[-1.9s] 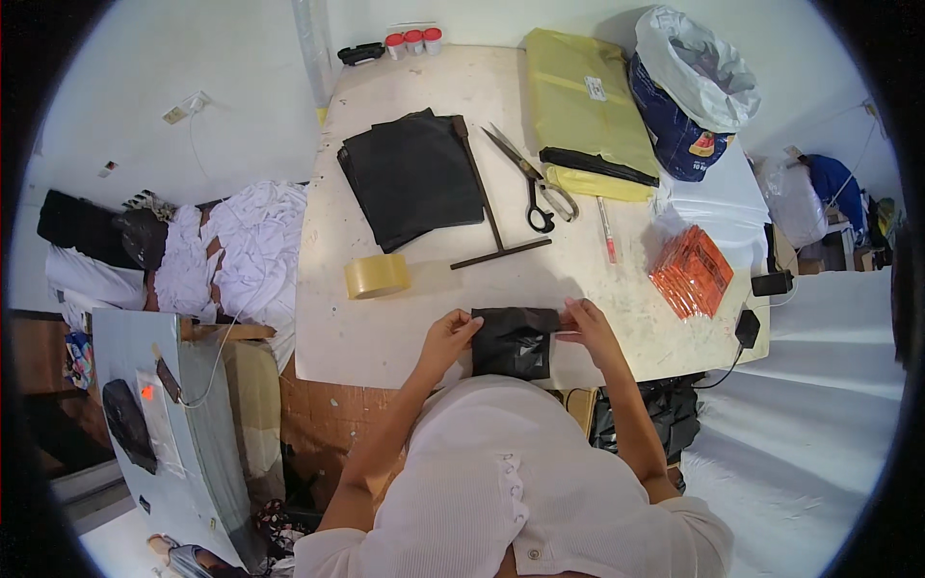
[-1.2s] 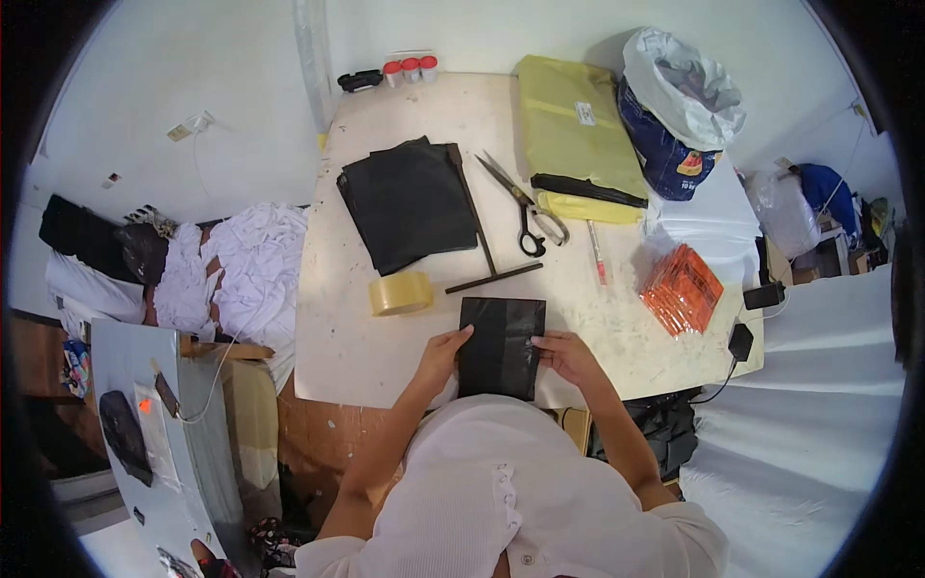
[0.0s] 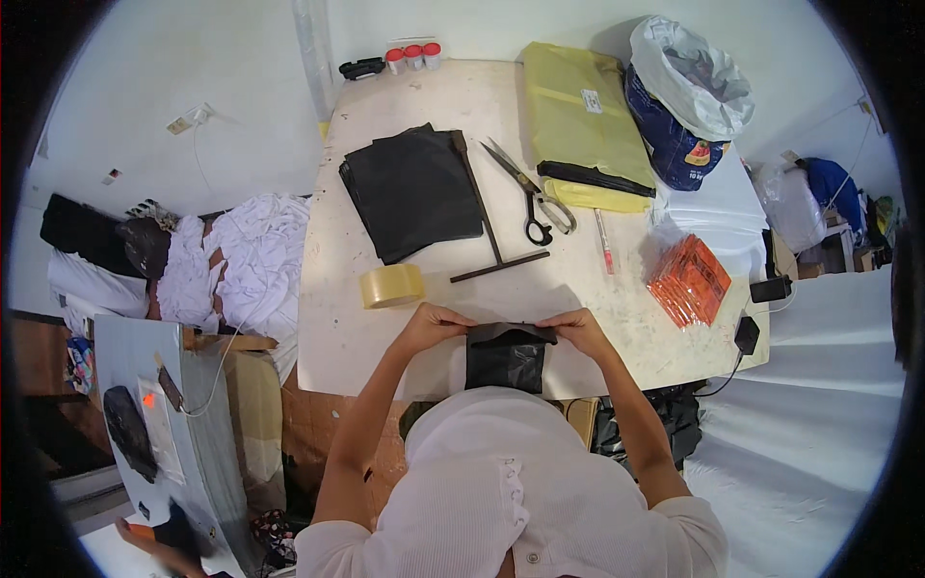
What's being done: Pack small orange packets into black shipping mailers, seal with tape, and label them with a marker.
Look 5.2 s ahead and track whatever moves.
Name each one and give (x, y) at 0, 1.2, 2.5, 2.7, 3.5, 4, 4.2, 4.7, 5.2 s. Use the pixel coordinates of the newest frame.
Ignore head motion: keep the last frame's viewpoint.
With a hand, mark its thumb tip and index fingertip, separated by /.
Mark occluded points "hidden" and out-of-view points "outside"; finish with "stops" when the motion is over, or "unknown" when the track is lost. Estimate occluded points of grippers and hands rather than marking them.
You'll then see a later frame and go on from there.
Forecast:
small folded black mailer: (506, 357) (506, 355) (510, 355) (512, 356) (514, 339) (510, 325) (510, 323) (499, 324) (500, 327)
left hand: (461, 330)/(473, 321) (520, 324)/(492, 336) (477, 330)/(465, 341) (481, 338)/(470, 346) (478, 317)/(470, 320) (473, 302)/(465, 299) (472, 302)/(466, 293) (462, 312)/(480, 287) (501, 331)/(507, 307)
right hand: (553, 331)/(539, 322) (551, 335)/(544, 337) (547, 336)/(552, 341) (552, 338)/(555, 343) (556, 323)/(558, 322) (550, 311)/(555, 311) (548, 310)/(555, 311) (533, 311)/(553, 306) (531, 313)/(545, 306)

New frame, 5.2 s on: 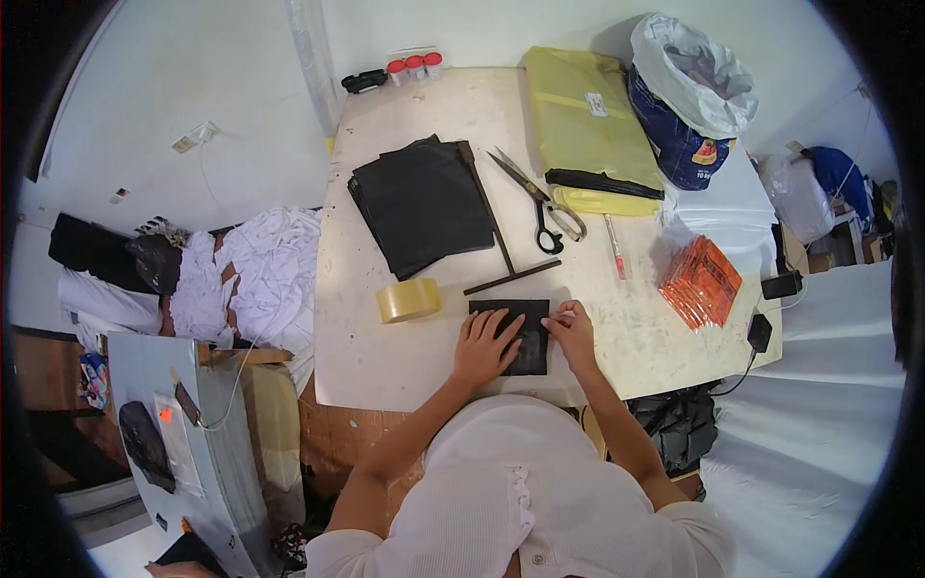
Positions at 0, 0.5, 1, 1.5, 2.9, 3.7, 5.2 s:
small folded black mailer: (515, 337) (516, 340) (507, 334) (510, 337) (572, 427) stops
roll of clear packing tape: (408, 301) (408, 301) (408, 301) (408, 301) (663, 265) (690, 309) (680, 296)
T-shaped metal wrench: (493, 224) (489, 221) (490, 229) (489, 229) (595, 291) stops
left hand: (515, 340)/(521, 317) (509, 336)/(516, 319) (509, 334)/(507, 313) (507, 333)/(506, 314) (641, 337)/(651, 295) (650, 335)/(666, 289) (647, 287)/(654, 231)
right hand: (545, 321)/(558, 313) (505, 269)/(521, 263) (500, 279)/(512, 282) (497, 282)/(508, 274) (616, 310)/(669, 301) (602, 345)/(677, 332) (602, 336)/(676, 324)

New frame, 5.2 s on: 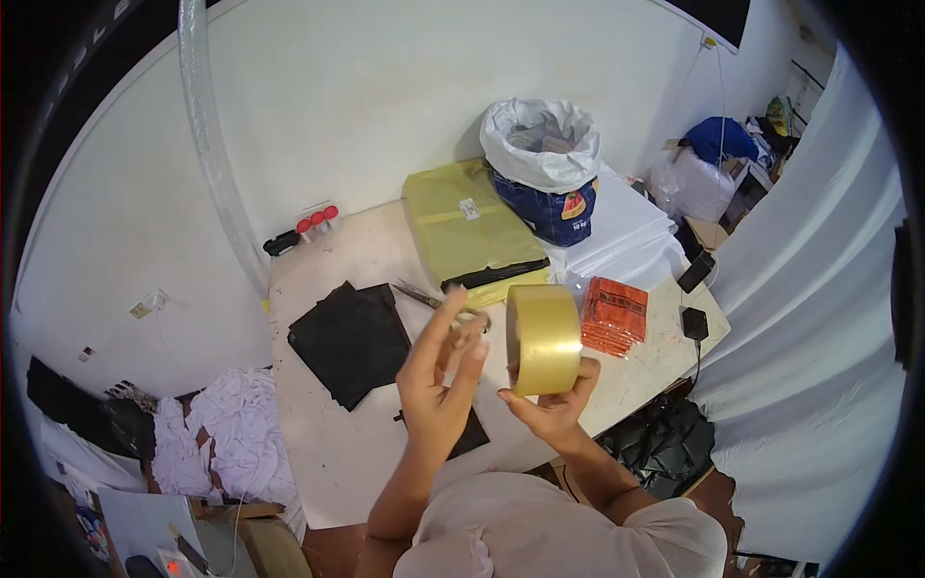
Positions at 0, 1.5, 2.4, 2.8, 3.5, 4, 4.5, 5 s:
roll of clear packing tape: (543, 340) (534, 355) (541, 360) (541, 354) (519, 346) (511, 355) (511, 364) (464, 403)
left hand: (486, 345)/(477, 306) (499, 406)/(498, 369) (499, 376)/(501, 363) (504, 402)/(516, 380) (472, 371)/(482, 357) (467, 355)/(462, 358) (475, 388)/(480, 356) (429, 368)/(425, 366)
right hand: (500, 396)/(553, 362) (492, 414)/(543, 380) (498, 419)/(549, 385) (503, 416)/(550, 379) (500, 393)/(533, 362) (497, 405)/(527, 366) (495, 423)/(525, 378) (468, 463)/(473, 419)

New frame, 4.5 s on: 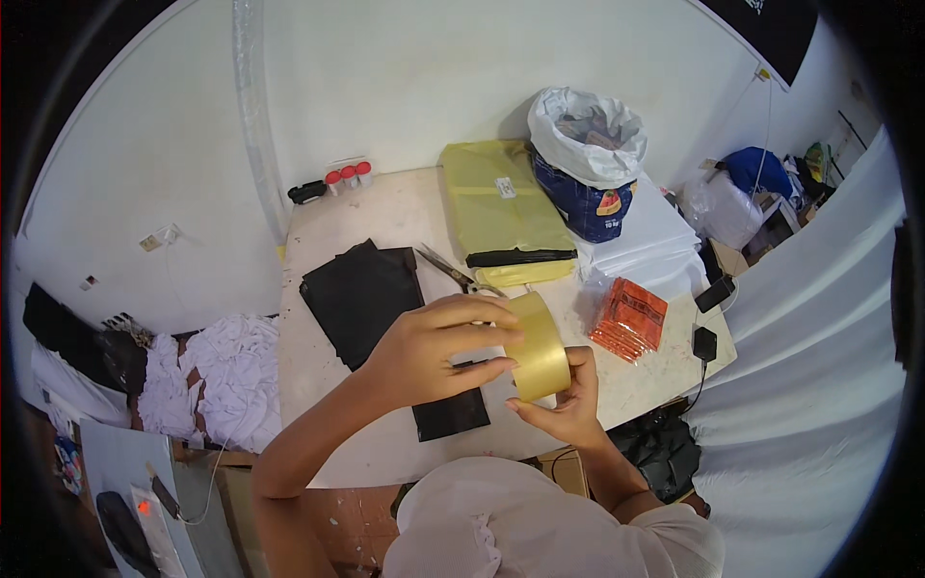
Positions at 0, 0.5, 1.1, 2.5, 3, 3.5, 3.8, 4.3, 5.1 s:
roll of clear packing tape: (536, 347) (480, 380) (404, 423) (369, 433) stops
large scissors: (461, 280) (461, 280) (461, 280) (478, 285) (487, 331) (426, 369) (412, 364) (425, 347) (487, 313)
strip of clear tape: hidden hidden (358, 344) (331, 372) (328, 371) (329, 368) (326, 364) (301, 342) (402, 382)
left hand: (499, 366)/(512, 333) (457, 337)/(454, 335) (309, 307)/(320, 314) (286, 339)/(281, 311) (289, 334)/(287, 306) (291, 332)/(288, 305) (290, 331)/(288, 304) (254, 321)/(269, 299) (361, 370)/(420, 329)
right hand: (508, 406)/(547, 364) (472, 443)/(487, 398) (430, 443)/(417, 431) (491, 317)/(499, 295) (526, 374)/(519, 343) (481, 384)/(461, 353) (466, 378)/(445, 350) (469, 368)/(458, 343) (446, 364)/(429, 369)

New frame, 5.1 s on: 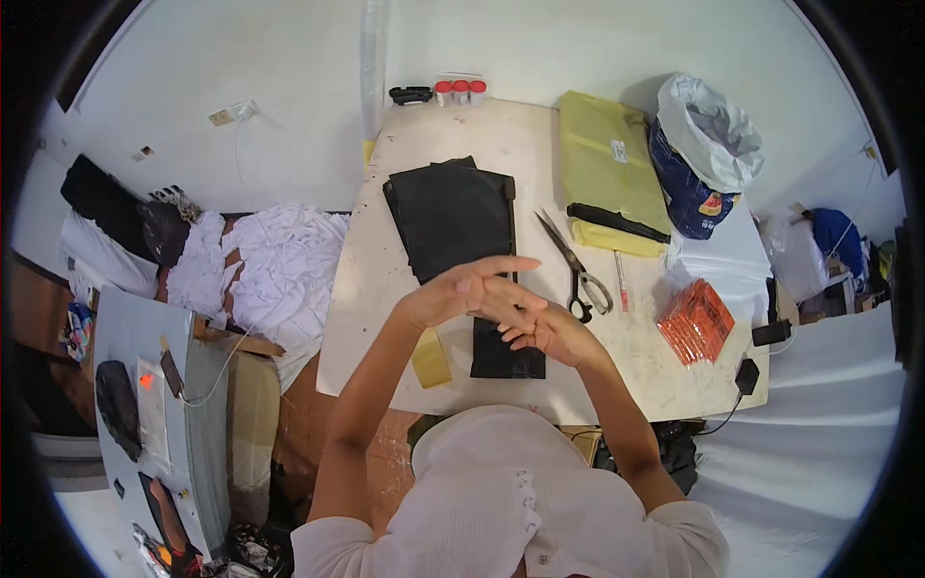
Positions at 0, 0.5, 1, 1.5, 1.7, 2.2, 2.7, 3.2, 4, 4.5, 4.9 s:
strip of clear tape: (482, 309) (531, 345) (528, 336) (522, 341) (517, 335) (507, 334) (507, 335) (512, 336) (508, 340) (507, 341) hidden
left hand: (463, 285)/(526, 259) (485, 348)/(489, 348) (494, 336)/(492, 323) (486, 327)/(479, 309) (477, 325)/(473, 302) (470, 325)/(472, 321) (470, 336)/(485, 327) (482, 341)/(490, 322) (486, 363)/(472, 332) (468, 352)/(467, 333) (482, 348)/(467, 353)
right hand: (532, 304)/(508, 304) (572, 338)/(577, 311) (564, 337)/(567, 337) (558, 336)/(573, 321) (553, 330)/(568, 317) (547, 331)/(547, 326) (545, 336)/(536, 326) (550, 340)/(548, 323) (531, 362)/(544, 330) (550, 350)/(554, 329) (538, 323)/(548, 331)

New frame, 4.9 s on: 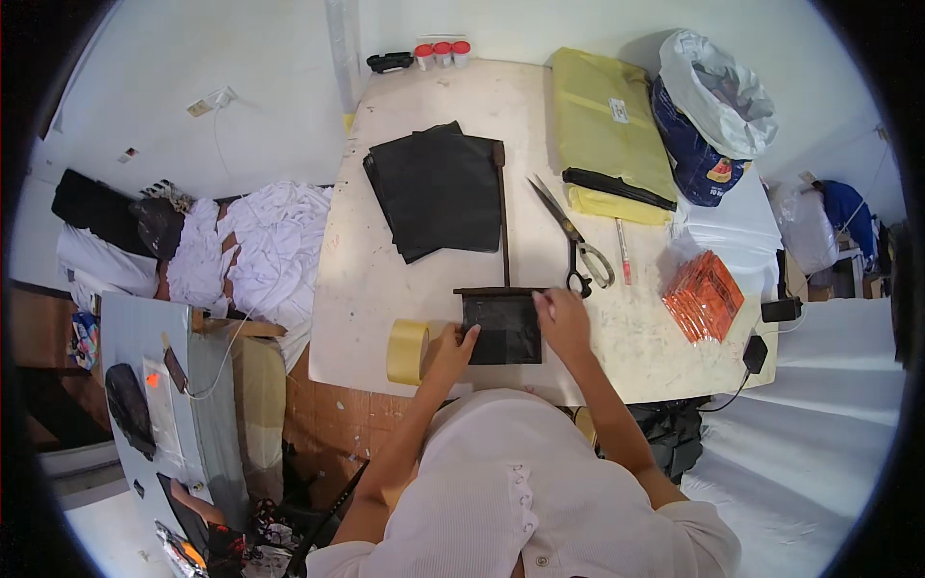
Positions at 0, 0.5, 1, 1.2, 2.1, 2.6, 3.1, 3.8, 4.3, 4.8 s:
small folded black mailer: (503, 328) (494, 341) (528, 332) (513, 331) (525, 333) (518, 335) (513, 341) stops
white marker with red cap: (624, 251) (624, 251) (622, 245) (636, 272) (672, 271) (546, 279) (550, 317) (536, 323) (537, 328) (544, 320)
left hand: (475, 327)/(461, 331) (489, 334)/(472, 352) (501, 355)/(501, 322) (489, 347)/(490, 311) (509, 297)/(510, 311) (507, 325)/(496, 316) (491, 321)/(483, 312) (486, 316)/(479, 310) stops
right hand: (534, 300)/(545, 307) (512, 247)/(523, 245) (618, 259)/(630, 256) (629, 272)/(636, 274) (686, 256)/(657, 248) (538, 281)/(536, 279) (534, 314)/(531, 310) (519, 327)/(522, 321) (520, 326)/(527, 325) (525, 320)/(532, 318)

